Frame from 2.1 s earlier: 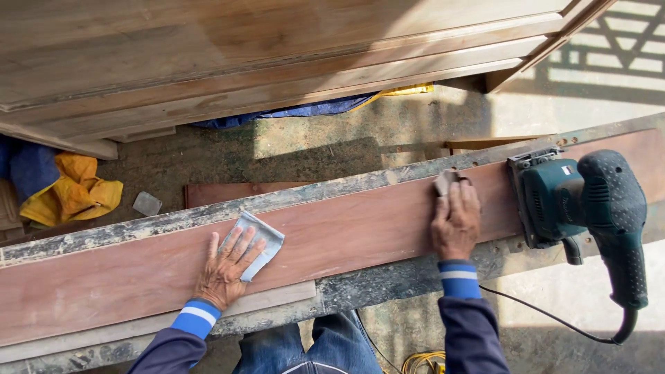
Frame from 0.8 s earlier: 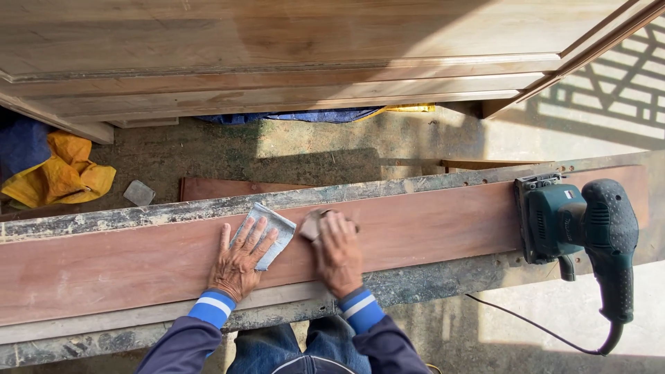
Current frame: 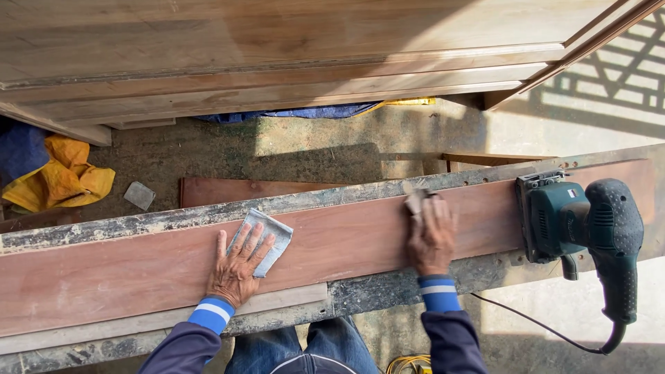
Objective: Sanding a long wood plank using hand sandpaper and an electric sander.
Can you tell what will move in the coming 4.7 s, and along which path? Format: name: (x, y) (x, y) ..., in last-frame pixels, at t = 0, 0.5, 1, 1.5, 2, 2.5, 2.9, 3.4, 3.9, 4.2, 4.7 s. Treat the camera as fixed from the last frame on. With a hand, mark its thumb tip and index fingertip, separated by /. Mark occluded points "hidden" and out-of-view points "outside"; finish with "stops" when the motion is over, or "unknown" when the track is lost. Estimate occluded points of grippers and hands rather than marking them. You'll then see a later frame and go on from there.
light blue-grey sandpaper sheet: (264, 240) (265, 238) (434, 212) (302, 247) (389, 216) (81, 270) (103, 262) (101, 258) (102, 259) (99, 259) (96, 258)
folded brown sandpaper piece: (421, 203) (393, 199) (515, 213) (517, 210) (526, 219) (270, 230) (361, 218) (198, 235) (166, 269) (349, 216) (331, 237)
left hand: (263, 268)/(272, 236) (266, 265)/(274, 233) (414, 228)/(438, 210) (304, 270)/(316, 238) (371, 241)/(394, 213) (106, 289)/(90, 264) (114, 293)/(109, 257) (114, 292)/(107, 254) (113, 294)/(109, 255) (112, 288)/(104, 255) (107, 285)/(104, 254)
right hand: (416, 217)/(425, 201) (391, 211)/(400, 192) (500, 222)/(516, 214) (503, 221)/(518, 211) (510, 231)/(525, 224) (266, 245)/(274, 221) (353, 228)/(367, 213) (195, 248)/(201, 225) (156, 291)/(159, 266) (328, 225)/(344, 214) (321, 250)/(339, 236)

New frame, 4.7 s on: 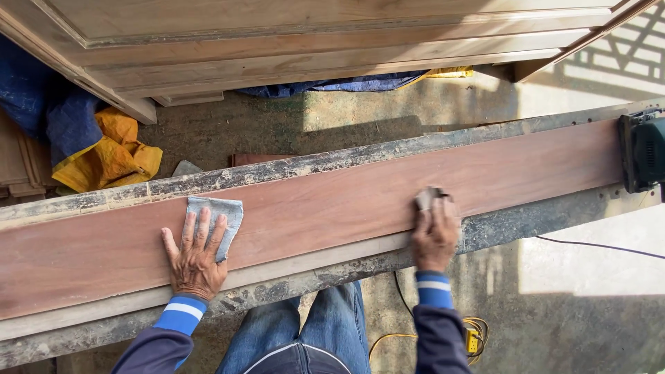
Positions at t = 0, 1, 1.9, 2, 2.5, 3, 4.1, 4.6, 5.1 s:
light blue-grey sandpaper sheet: (215, 223) (217, 225) (370, 214) (461, 209) (328, 211) (331, 209) (258, 212) (254, 214) (470, 176)
folded brown sandpaper piece: (431, 199) (371, 220) (526, 206) (527, 206) (417, 200) (438, 183) (404, 185) (493, 169) (535, 168)
left hand: (223, 249)/(224, 218) (232, 248)/(231, 219) (370, 234)/(375, 205) (445, 226)/(466, 203) (337, 229)/(335, 202) (341, 237)/(337, 202) (280, 224)/(264, 202) (276, 228)/(260, 206) (465, 202)/(479, 170)
right hand: (424, 211)/(438, 198) (365, 236)/(375, 216) (518, 220)/(531, 206) (520, 221)/(531, 207) (417, 214)/(421, 192) (433, 197)/(442, 178) (405, 202)/(407, 182) (477, 185)/(482, 168) (531, 181)/(539, 168)

